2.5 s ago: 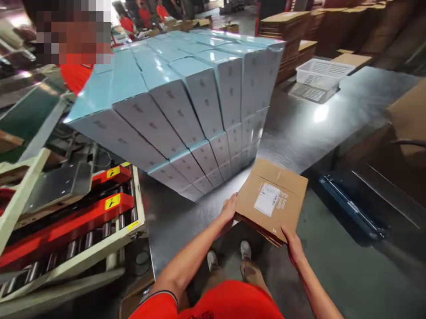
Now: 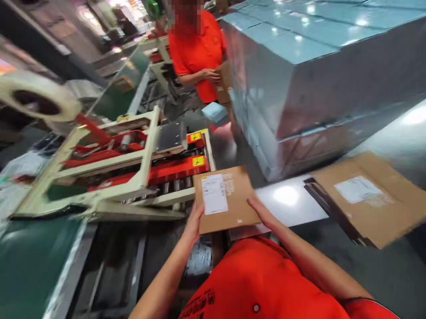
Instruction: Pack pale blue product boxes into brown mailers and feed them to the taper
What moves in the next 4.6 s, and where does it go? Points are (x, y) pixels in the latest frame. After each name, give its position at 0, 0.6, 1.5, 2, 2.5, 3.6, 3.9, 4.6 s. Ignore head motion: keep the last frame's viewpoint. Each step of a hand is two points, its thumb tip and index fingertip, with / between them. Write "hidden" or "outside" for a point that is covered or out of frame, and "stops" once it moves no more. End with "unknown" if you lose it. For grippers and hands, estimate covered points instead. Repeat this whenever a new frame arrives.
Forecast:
brown cardboard mailer: (225, 198) (224, 192) (223, 192) (240, 194) (243, 196) (251, 197) (250, 198) (249, 199)
pale blue product box: hidden hidden hidden (318, 100) (214, 162) (228, 171) (230, 168) (231, 167)
left hand: (206, 202)/(205, 196) (194, 197)/(198, 190) (205, 189)/(213, 191) (219, 177)/(222, 169) (217, 178)/(222, 175) (218, 181)/(222, 176) unknown
right hand: (249, 199)/(243, 185) (242, 188)/(241, 183) (229, 207)/(223, 184) (282, 66)/(316, 27) (228, 168)/(241, 148) (225, 145)/(224, 146) (244, 165)/(239, 155) (248, 171)/(243, 153)

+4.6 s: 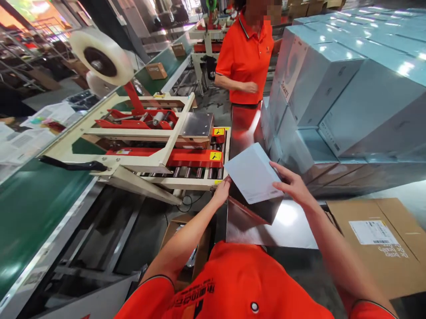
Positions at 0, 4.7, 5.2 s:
brown cardboard mailer: hidden (228, 208) (249, 204)
pale blue product box: hidden (303, 160) (293, 151)
left hand: (231, 177)/(235, 174) (207, 191)/(214, 189) (229, 178)/(236, 177)
right hand: (273, 183)/(269, 163) (248, 232)/(239, 226) (290, 146)/(292, 130)

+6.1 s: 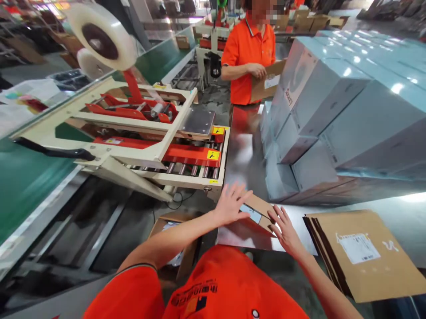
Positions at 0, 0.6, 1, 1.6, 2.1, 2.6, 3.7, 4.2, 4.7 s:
brown cardboard mailer: (256, 215) (227, 158) (216, 136) hidden hidden hidden hidden hidden hidden
brown cardboard mailer: (367, 251) (367, 251) (367, 251) (376, 260) (361, 266) (257, 225) (227, 218) (245, 224) (260, 229)
pale blue product box: hidden hidden hidden (285, 186) (285, 186) (285, 186) (279, 179) (267, 196) (254, 223)
left hand: (251, 216)/(251, 194) (198, 203)/(201, 195) (207, 215)/(211, 211) (325, 233)/(322, 222) (286, 235)/(283, 235) (233, 213)/(232, 216) (206, 197)/(209, 189) (229, 187)/(235, 184) (254, 226)/(252, 218)

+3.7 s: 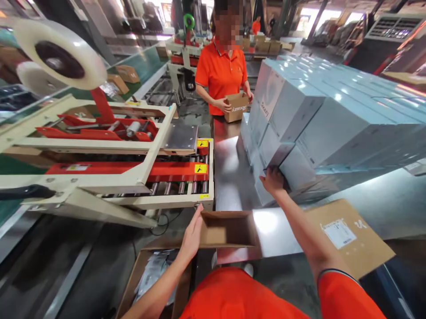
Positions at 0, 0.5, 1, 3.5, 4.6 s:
brown cardboard mailer: (228, 235) (246, 237) (260, 239) (192, 150) hidden
pale blue product box: (268, 184) (262, 204) (253, 233) hidden hidden
brown cardboard mailer: (347, 236) (347, 236) (347, 236) (347, 236) (270, 245)
left hand: (201, 217)/(202, 207) (223, 201)/(228, 196) (255, 237)/(251, 228) (197, 263)/(197, 266) (240, 223)/(240, 207)
right hand: (259, 176)/(263, 171) (285, 228)/(298, 203) (264, 226)/(261, 209) (236, 197)/(237, 185) (286, 232)/(293, 202)

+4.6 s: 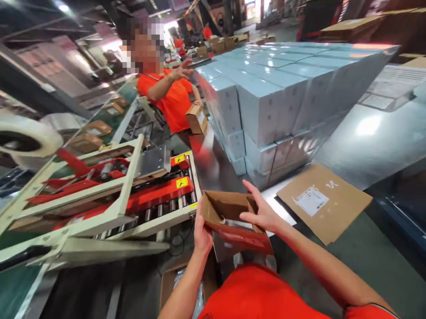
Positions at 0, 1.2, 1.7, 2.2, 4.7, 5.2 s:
brown cardboard mailer: (234, 225) (203, 218) (221, 213) (228, 223) (172, 163) hidden
pale blue product box: (260, 111) (260, 111) (274, 117) (242, 198) hidden hidden
left hand: (202, 216)/(207, 202) (182, 212)/(190, 206) (199, 201)/(206, 195) (204, 202)/(205, 201) unknown
right hand: (243, 209)/(247, 181) (218, 227)/(215, 229) (245, 125)/(247, 100) (250, 217)/(248, 197) (189, 179)/(192, 165) (326, 226)/(337, 225)

